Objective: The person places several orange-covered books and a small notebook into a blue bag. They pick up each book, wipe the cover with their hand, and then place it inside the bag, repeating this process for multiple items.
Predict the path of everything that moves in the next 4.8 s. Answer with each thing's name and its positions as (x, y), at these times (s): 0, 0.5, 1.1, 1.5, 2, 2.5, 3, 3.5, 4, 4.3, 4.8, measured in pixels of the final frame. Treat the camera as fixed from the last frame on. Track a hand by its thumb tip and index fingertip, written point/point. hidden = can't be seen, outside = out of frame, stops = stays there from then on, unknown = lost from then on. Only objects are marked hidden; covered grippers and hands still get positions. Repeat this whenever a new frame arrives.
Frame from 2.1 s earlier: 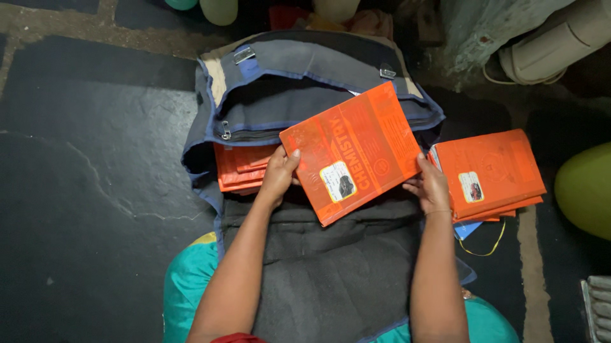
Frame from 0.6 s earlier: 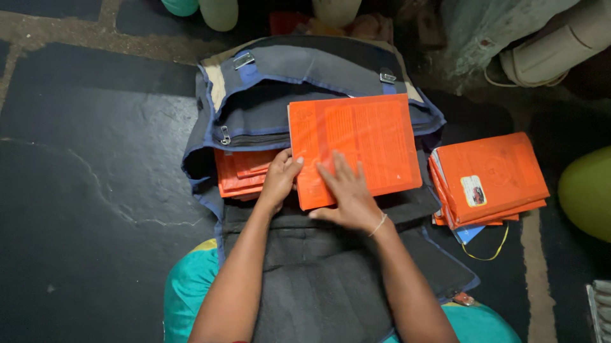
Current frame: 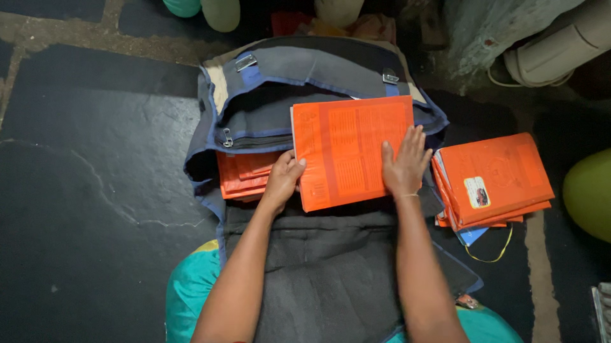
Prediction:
orange-covered chemistry book: (355, 152) (357, 152) (355, 153) (357, 153) (356, 155) (357, 156) (363, 155) (410, 126) (372, 155) (366, 130) (425, 163)
left hand: (303, 160)/(306, 153) (301, 163)/(304, 156) (303, 160)/(305, 151) (302, 160)/(303, 148) (304, 161)/(306, 151) (303, 160)/(306, 150) (304, 158)/(312, 151) (291, 156)/(321, 153) (327, 189)/(336, 167) (334, 181)/(333, 150) (256, 134)/(275, 159)
right hand: (384, 144)/(414, 126) (294, 154)/(306, 117) (377, 120)/(408, 103) (288, 143)/(306, 105) (397, 133)/(425, 117) (297, 193)/(308, 159) (393, 191)/(383, 162) (433, 166)/(429, 157) (455, 157)/(409, 148) (432, 181)/(411, 150) (474, 179)/(469, 165)

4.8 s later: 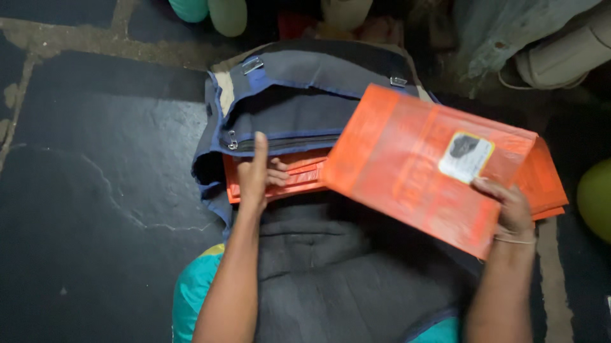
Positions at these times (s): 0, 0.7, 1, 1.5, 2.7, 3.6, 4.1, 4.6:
orange-covered chemistry book: (430, 167) (335, 183) (303, 182) (292, 173) (280, 167) (247, 175) stops
thick orange-covered book: (537, 183) (537, 183) (537, 183) (537, 183) (537, 183) (537, 183) (505, 177) (488, 153)
left hand: (260, 138)/(278, 163) (254, 137)/(268, 129) (261, 138)/(273, 132) (256, 135)/(271, 136) (256, 136)/(276, 148) (259, 142)/(267, 165) stops
right hand: (480, 184)/(475, 169) (373, 195)/(365, 186) (312, 194)/(305, 188) (302, 176)/(292, 192) (264, 201)/(267, 162) (310, 214)/(305, 190) (486, 197)/(515, 212) (459, 186)/(508, 192)

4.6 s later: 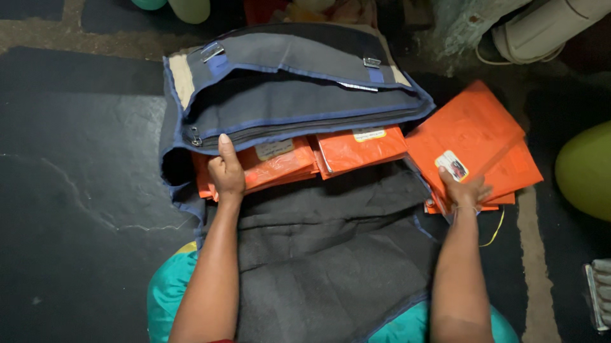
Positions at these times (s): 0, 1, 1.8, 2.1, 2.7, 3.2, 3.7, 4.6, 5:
thick orange-covered book: (465, 136) (345, 93) (321, 134) (317, 133) (315, 136) (320, 135) stops
left hand: (225, 139)/(238, 159) (226, 140)/(269, 150) (253, 144)/(272, 149) (257, 144)/(273, 156) (256, 143)/(265, 165) (257, 144)/(260, 165) (259, 143)/(267, 162) (259, 143)/(262, 167) (259, 143)/(266, 164)
right hand: (439, 171)/(487, 174) (410, 150)/(406, 131) (264, 180)/(262, 142) (293, 124)/(303, 86) (355, 129)/(385, 111) (260, 191)/(266, 154) (361, 139)/(390, 122) (351, 111)/(374, 86) (376, 131)/(401, 122)

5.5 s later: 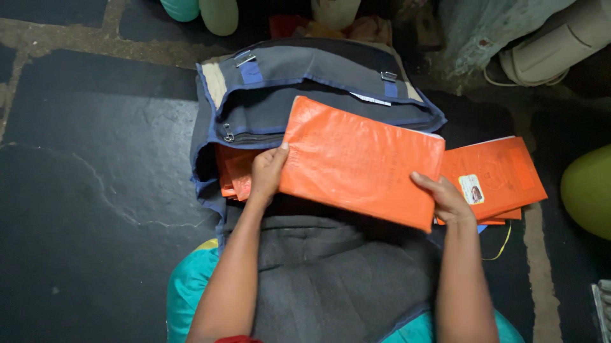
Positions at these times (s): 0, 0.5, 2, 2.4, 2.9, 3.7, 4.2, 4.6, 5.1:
thick orange-covered book: (361, 162) (375, 206) (298, 185) (302, 178) (318, 192) (282, 175) (287, 174) (282, 175) (280, 179)
left hand: (284, 144)/(296, 151) (253, 132)/(273, 132) (265, 134)/(281, 149) (260, 133)/(278, 147) (263, 132)/(279, 145) (266, 135)/(280, 148) (266, 136)/(256, 140) (259, 135)/(248, 153) (266, 150)/(247, 164)
right hand: (416, 174)/(409, 167) (437, 191)/(427, 182) (297, 195)/(292, 188) (310, 182)/(306, 175) (338, 211)/(336, 197) (288, 212)/(299, 217) (325, 151)/(338, 157) (300, 161)/(321, 165) (291, 209)/(302, 166)

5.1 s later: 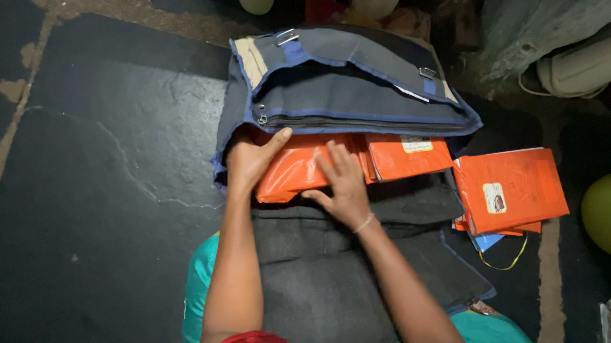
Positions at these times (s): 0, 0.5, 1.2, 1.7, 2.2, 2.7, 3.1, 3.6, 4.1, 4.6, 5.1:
left hand: (288, 133)/(265, 146) (278, 144)/(257, 148) (323, 155)/(326, 148) (341, 173)/(340, 169) (339, 173)/(337, 170) (335, 169)/(333, 167) (338, 172)/(336, 176) (344, 181)/(348, 174) (344, 178)/(345, 172) (309, 146)/(304, 127) (304, 145)/(298, 140)
right hand: (306, 196)/(322, 153) (306, 190)/(311, 154) (347, 170)/(350, 152) (348, 171)/(350, 156) (345, 173)/(349, 157) (348, 173)/(349, 158) (357, 174)/(348, 164) (354, 178)/(348, 165) (352, 179)/(347, 166) (414, 166)/(405, 160) (358, 185)/(385, 152)

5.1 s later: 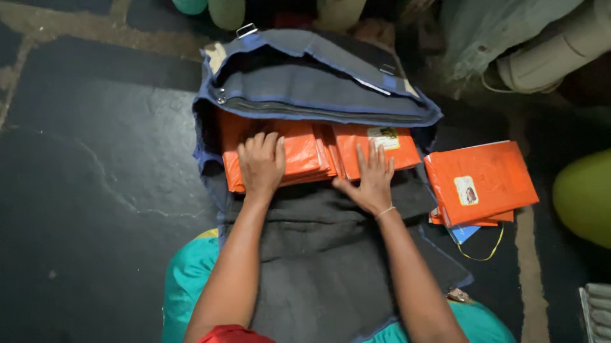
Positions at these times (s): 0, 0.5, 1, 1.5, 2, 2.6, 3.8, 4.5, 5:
orange-covered notebook with picture label: (481, 182) (481, 182) (481, 182) (481, 182) (488, 176) (524, 116) (383, 208) (372, 165) (367, 149)
left hand: (282, 140)/(276, 136) (281, 139)/(277, 134) (280, 138)/(278, 135) (305, 149)/(291, 129) (306, 150)/(293, 130) (303, 136)/(303, 121) (326, 192)/(336, 193) (323, 168)/(324, 156) (304, 157)/(310, 149)
right hand: (339, 178)/(362, 145) (334, 174)/(350, 142) (334, 175)/(352, 142) (463, 183)/(500, 186) (466, 185)/(497, 195) (506, 181)/(514, 162) (421, 197)/(413, 200) (410, 156)/(406, 162) (400, 128)/(408, 130)

